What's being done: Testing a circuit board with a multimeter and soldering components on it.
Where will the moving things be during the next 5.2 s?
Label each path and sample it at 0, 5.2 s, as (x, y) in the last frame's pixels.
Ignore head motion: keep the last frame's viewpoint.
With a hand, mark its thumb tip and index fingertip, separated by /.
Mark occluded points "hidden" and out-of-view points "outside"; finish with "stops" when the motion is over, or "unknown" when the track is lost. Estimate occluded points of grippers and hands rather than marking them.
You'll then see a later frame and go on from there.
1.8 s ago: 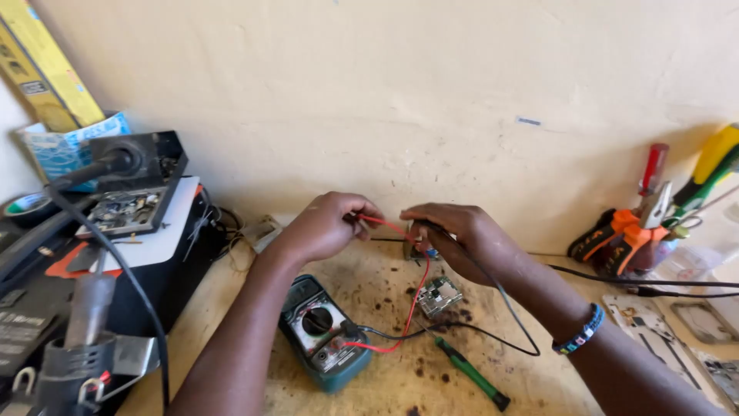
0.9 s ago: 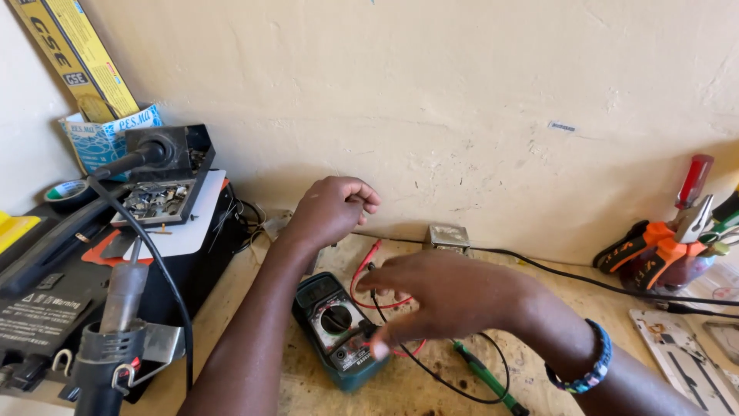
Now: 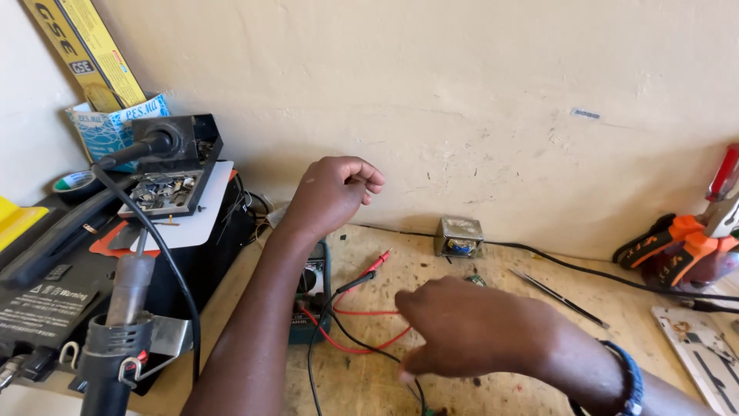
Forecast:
green digital multimeter: (312, 291) (267, 308)
right hand: (399, 379)/(423, 330) (305, 297)/(281, 265)

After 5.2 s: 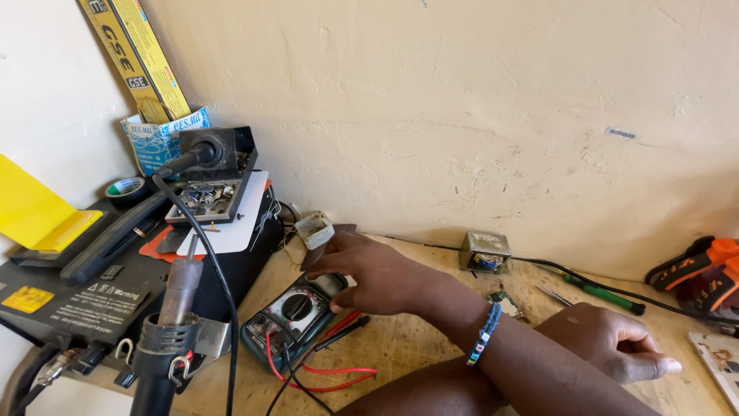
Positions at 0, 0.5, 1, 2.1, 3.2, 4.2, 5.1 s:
small circuit board: (506, 305) (506, 305) (506, 305) (499, 323) (499, 269) (497, 270) (475, 340)
right hand: (331, 308)/(309, 275) (300, 299)/(302, 296) (385, 232)/(376, 220) (503, 328)/(501, 305) (501, 277)/(509, 271) (502, 278)/(511, 275) (526, 250)/(531, 283)

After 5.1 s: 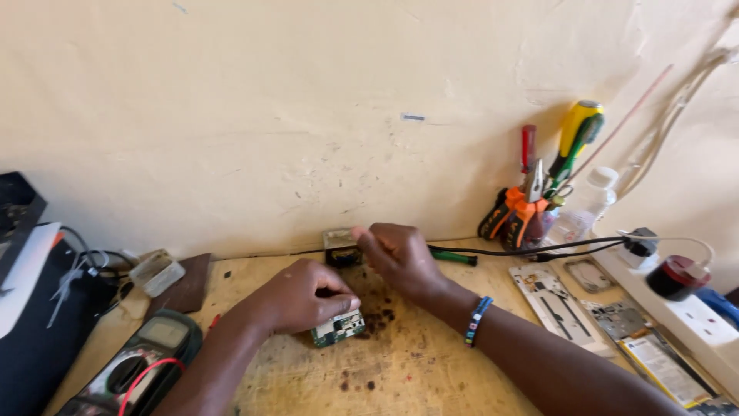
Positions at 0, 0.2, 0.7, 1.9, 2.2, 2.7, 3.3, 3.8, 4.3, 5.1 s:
left hand: (356, 307)/(359, 308) (353, 284)/(346, 289) (344, 276)/(339, 287) (585, 275)/(574, 280) (600, 289)/(604, 289) (601, 291)/(603, 298) (611, 295)/(606, 299) (465, 206)/(466, 197) (356, 220)/(356, 210) (310, 241)/(309, 245)
right hand: (357, 232)/(371, 261) (351, 237)/(379, 266) (348, 253)/(377, 278) (350, 250)/(380, 276) (360, 249)/(385, 279) (358, 252)/(382, 280) (355, 253)/(379, 282) (371, 254)/(387, 262) (196, 247)/(232, 255) outside

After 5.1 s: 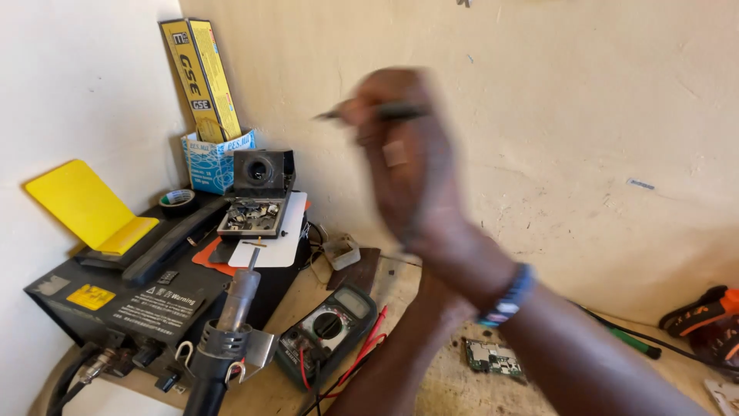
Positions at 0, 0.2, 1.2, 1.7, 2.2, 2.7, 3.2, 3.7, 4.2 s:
black soldering iron: (381, 112) (580, 106) (497, 254) (488, 256) (484, 262) (489, 262) (490, 258) (493, 260) (556, 226)
dark brown sandpaper piece: (358, 270) (358, 270) (414, 291) (417, 291) (414, 292) (415, 292) (415, 290) (415, 290) (423, 287)
left hand: (493, 271)/(492, 273) (439, 255)/(435, 260) (399, 257)/(400, 267) (409, 291)/(402, 273) (407, 266)/(404, 281) (411, 266)/(405, 284) (414, 264)/(403, 284) (413, 263)/(403, 282) (423, 258)/(423, 258)
right hand: (366, 110)/(354, 112) (607, 81)/(573, 90) (494, 242)/(485, 248) (459, 265)/(470, 259) (458, 271)/(462, 267) (470, 268)/(473, 263) (468, 270)/(472, 265) (467, 272)/(472, 265) (520, 249)/(522, 239)

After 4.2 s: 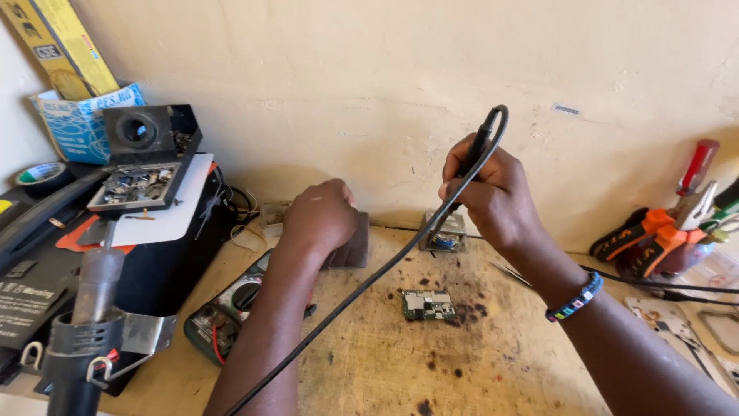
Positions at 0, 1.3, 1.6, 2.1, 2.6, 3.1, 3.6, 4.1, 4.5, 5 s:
small circuit board: (428, 305) (428, 305) (428, 305) (428, 305) (419, 295) (431, 296) (422, 290) (420, 284) (421, 282) (416, 271)
black soldering iron: (471, 159) (498, 223) (488, 229) (492, 239) (490, 238) (499, 229) (492, 229) (495, 230) (495, 233) (478, 244)
dark brown sandpaper piece: (351, 242) (337, 233) stops
left hand: (349, 211)/(352, 212) (410, 224)/(411, 215) (394, 223)/(395, 223) (414, 253)/(416, 248) (418, 273)/(420, 262) (416, 286)/(414, 278) (404, 262)/(405, 264) (397, 263)/(399, 263) (394, 284)/(396, 274) (387, 246)/(397, 244)
right hand: (439, 190)/(441, 179) (467, 221)/(477, 218) (460, 226)/(476, 226) (465, 230)/(475, 235) (467, 231)/(472, 236) (471, 222)/(479, 225) (468, 220)/(481, 223) (469, 223)/(480, 225) (463, 223)/(475, 226) (445, 237)/(462, 235)

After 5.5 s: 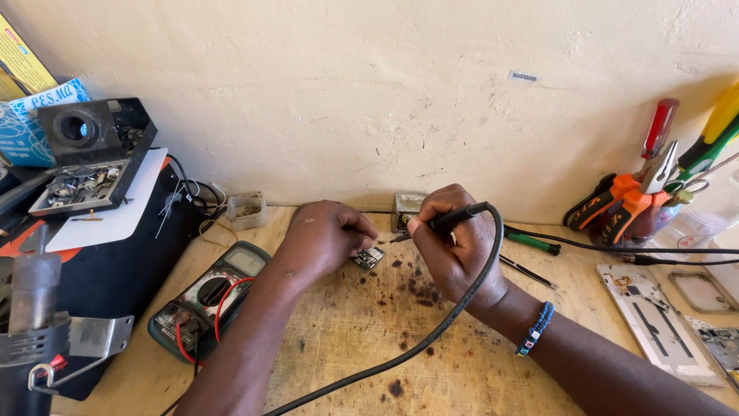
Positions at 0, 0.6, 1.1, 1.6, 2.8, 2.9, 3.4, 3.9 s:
left hand: (369, 241)/(377, 236) (371, 254)/(381, 252) (373, 252)/(382, 252) (374, 248)/(377, 251) stops

